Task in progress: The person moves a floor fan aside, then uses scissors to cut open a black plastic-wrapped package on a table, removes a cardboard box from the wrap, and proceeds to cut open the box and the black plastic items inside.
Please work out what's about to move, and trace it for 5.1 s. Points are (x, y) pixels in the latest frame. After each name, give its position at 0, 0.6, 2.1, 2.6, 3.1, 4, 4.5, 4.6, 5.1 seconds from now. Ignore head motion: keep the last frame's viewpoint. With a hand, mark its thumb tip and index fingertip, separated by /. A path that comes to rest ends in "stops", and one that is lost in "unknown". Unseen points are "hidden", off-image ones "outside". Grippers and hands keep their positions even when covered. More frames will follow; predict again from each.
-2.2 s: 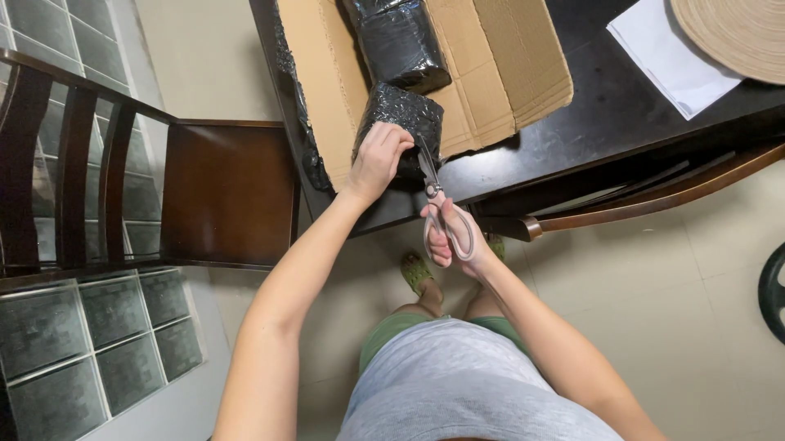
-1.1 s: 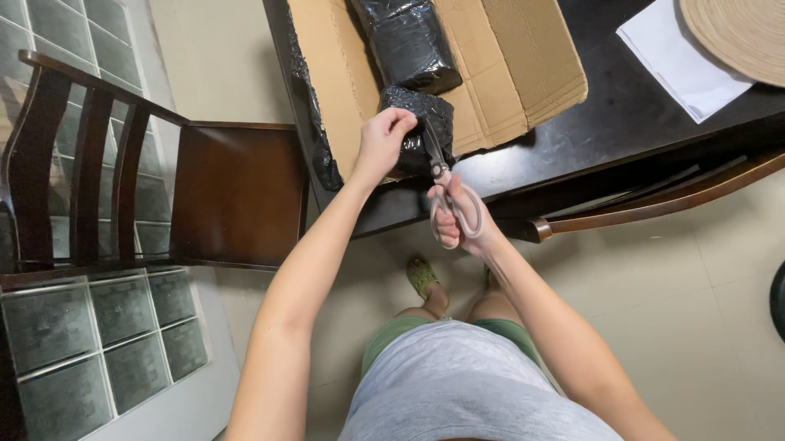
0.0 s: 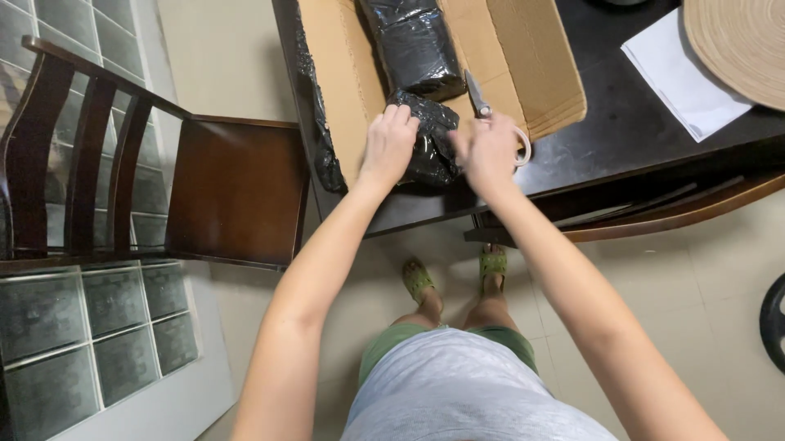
pink-handled scissors: (487, 115) (460, 128) (460, 128) (460, 128) (460, 128) (453, 141) (473, 146) (472, 145) (476, 154)
small black plastic-wrapped package: (424, 141) (417, 151) (388, 151) (381, 157) (385, 153) (406, 154) (416, 136) (404, 138) (394, 160)
left hand: (413, 128)/(416, 121) (400, 122)/(394, 138) (372, 98)/(374, 97) (367, 104)/(365, 121) (352, 115)/(348, 120) (381, 121)/(372, 123) (392, 90)/(390, 83) (368, 104)/(365, 100) (393, 128)/(378, 78)
right hand: (453, 136)/(473, 120) (438, 127)/(446, 128) (406, 123)/(410, 120) (414, 128)/(403, 111) (398, 111)/(395, 109) (444, 142)/(452, 136) (474, 168)/(481, 147) (469, 172)/(472, 141) (495, 145)/(466, 165)

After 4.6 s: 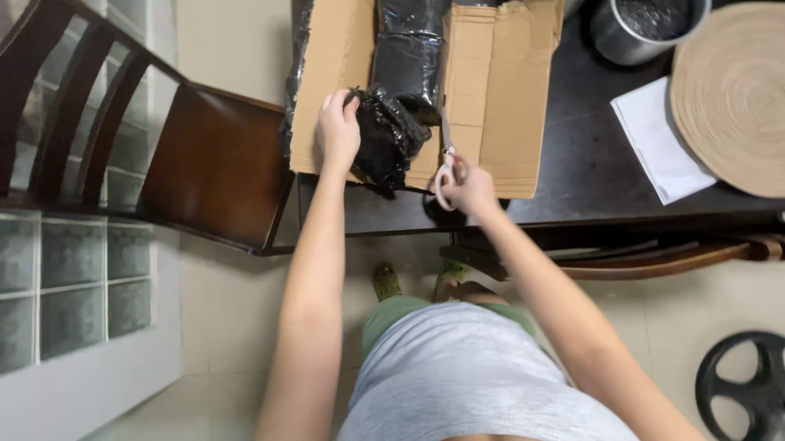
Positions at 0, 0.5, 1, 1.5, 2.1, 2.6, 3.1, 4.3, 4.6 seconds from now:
pink-handled scissors: (449, 159) (422, 180) (363, 180) (302, 141) (422, 128) (432, 106) stops
small black plastic-wrapped package: (388, 140) (372, 158) (381, 162) (372, 151) (391, 148) (395, 150) (392, 153) (467, 148) (473, 151)
left hand: (359, 100)/(357, 95) (377, 127)/(371, 75) (399, 126)/(393, 116) (389, 114)/(387, 111) (380, 110)/(367, 101) (346, 100)/(356, 97) (323, 121)/(330, 123) (431, 184)/(417, 132) (425, 195)/(413, 167)
right hand: (445, 185)/(453, 156) (467, 162)/(439, 177) (464, 176)/(407, 197) (436, 171)/(395, 179) (457, 158)/(463, 149) (453, 158)/(452, 161) (463, 145)/(475, 138) (469, 168)/(489, 143) (484, 168)/(497, 147)

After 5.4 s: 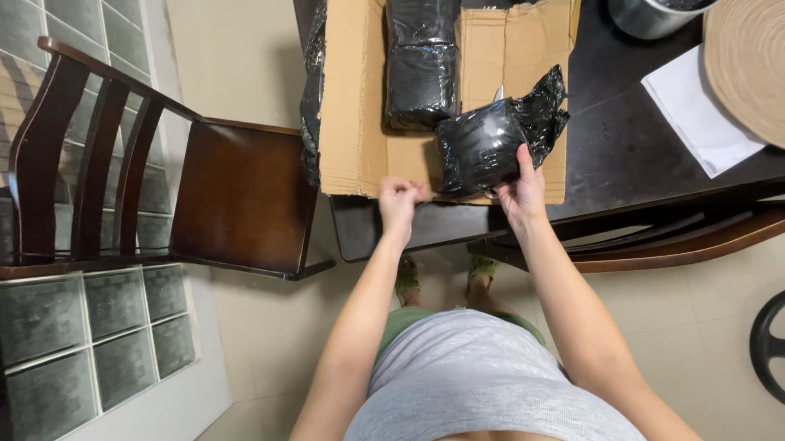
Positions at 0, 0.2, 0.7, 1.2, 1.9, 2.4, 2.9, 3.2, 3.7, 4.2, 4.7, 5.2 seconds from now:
pink-handled scissors: (499, 94) (499, 94) (499, 94) (499, 94) (499, 94) (499, 94) (499, 94) (499, 94) (499, 94) (454, 127) (456, 143) (463, 129)
small black plastic-wrapped package: (491, 143) (495, 142) (481, 140) (436, 157) (452, 161) (432, 147) (431, 124) (436, 115) (395, 127) (325, 132) (305, 140) (313, 110)
left hand: (417, 188)/(408, 184) (411, 188)/(398, 179) (424, 137)/(416, 98) (419, 181)/(403, 150) (421, 211)/(420, 207) (355, 131)/(355, 133) (421, 143)/(412, 104) (453, 125)/(448, 84) (456, 87)/(456, 88) (271, 131)/(273, 129) (253, 165)/(253, 158) (277, 115)/(275, 109)
right hand: (525, 145)/(523, 135) (535, 143)/(520, 136) (530, 136)/(500, 124) (472, 126)/(447, 128) (488, 153)/(491, 143) (481, 116)/(482, 124) (476, 128)/(474, 108) (482, 97)/(493, 87) (475, 132)/(482, 125) (423, 171)/(439, 152) (383, 178)/(394, 178) (435, 164)/(444, 153)

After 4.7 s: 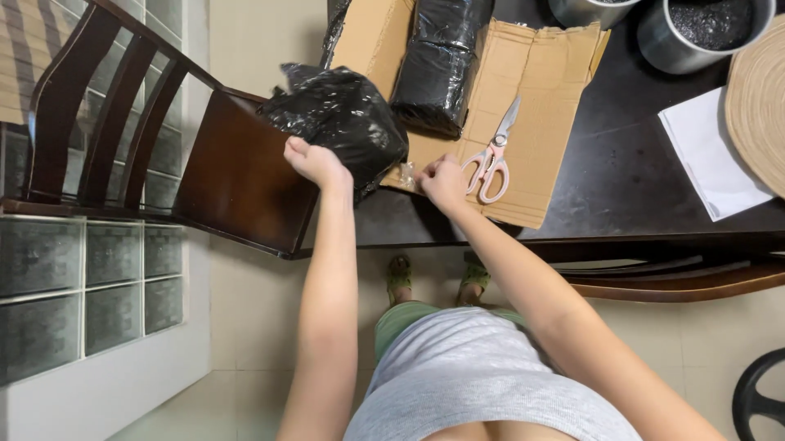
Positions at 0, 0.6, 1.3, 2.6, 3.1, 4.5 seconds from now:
pink-handled scissors: (494, 153) (503, 140) (522, 155) (548, 154) (548, 204) (544, 141)
small black plastic-wrapped package: (347, 125) (364, 96) (567, 43) (528, 97) (533, 98) (527, 90)
left hand: (294, 140)/(293, 134) (330, 95)/(327, 89) (544, 20)/(546, 19) (490, 165)/(496, 160) (496, 159)/(506, 146) (496, 147)/(489, 144)
right hand: (415, 175)/(426, 176) (470, 170)/(481, 161) (515, 187)/(536, 179) (524, 163)/(546, 161) (539, 202)/(531, 206) (506, 151)/(544, 142)

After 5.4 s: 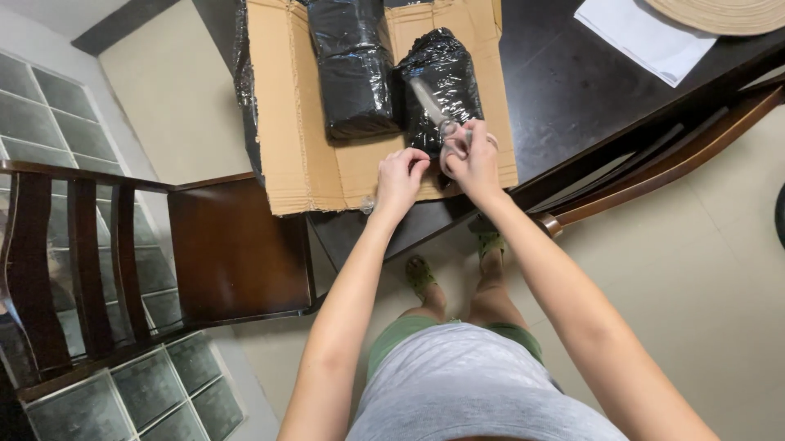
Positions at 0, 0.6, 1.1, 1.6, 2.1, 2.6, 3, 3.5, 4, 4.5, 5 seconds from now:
pink-handled scissors: (450, 132) (497, 120) (471, 130) (486, 105) (517, 105) (466, 194) (454, 181) (446, 164) (489, 183) (475, 118) (489, 123)
small black plastic-wrapped package: (440, 96) (440, 104) (441, 102) (435, 104) (432, 116) (435, 116) (435, 111) (431, 110) (433, 113) (431, 112) (425, 109)
left hand: (425, 162)/(423, 159) (398, 162)/(395, 160) (437, 154)/(435, 147) (442, 152)/(440, 135) (409, 142)/(404, 140) (419, 139)/(416, 136) (413, 136)/(413, 135) (411, 142)/(411, 139) (425, 135)/(419, 121) (418, 131)/(416, 127) (404, 122)/(403, 122)
right hand: (450, 150)/(465, 127) (485, 139)/(502, 122) (450, 155)/(478, 131) (467, 128)/(488, 110) (488, 131)/(512, 112) (477, 200)/(441, 217) (472, 184)/(437, 205) (452, 171)/(431, 185) (493, 210)/(482, 200) (476, 133)/(489, 122) (461, 112)/(469, 112)

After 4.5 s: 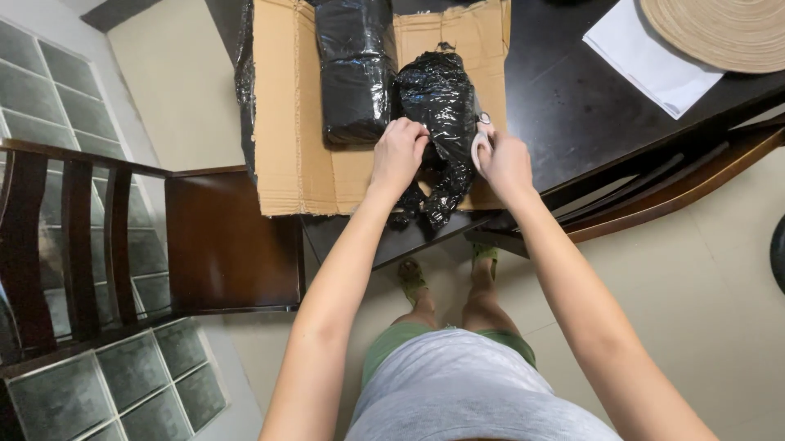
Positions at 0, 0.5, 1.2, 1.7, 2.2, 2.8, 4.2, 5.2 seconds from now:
pink-handled scissors: (482, 132) (497, 142) (497, 142) (497, 142) (497, 142) (497, 142) (504, 147) (441, 166)
small black plastic-wrapped package: (438, 120) (433, 116) (428, 111) (429, 114) (433, 121) (431, 118) (431, 137) (424, 131)
left hand: (424, 138)/(422, 134) (410, 128)/(410, 128) (417, 145)/(420, 134) (412, 142)/(413, 138) (392, 138)/(393, 136) (413, 127)/(416, 121) (409, 124)/(406, 123) (409, 129)/(405, 127)
right hand: (482, 144)/(496, 133) (469, 122)/(476, 122) (436, 149)/(435, 136) (433, 154)/(434, 146) (431, 149)/(440, 140) (432, 124)/(436, 116) (500, 174)/(499, 166) (454, 178)/(434, 187)

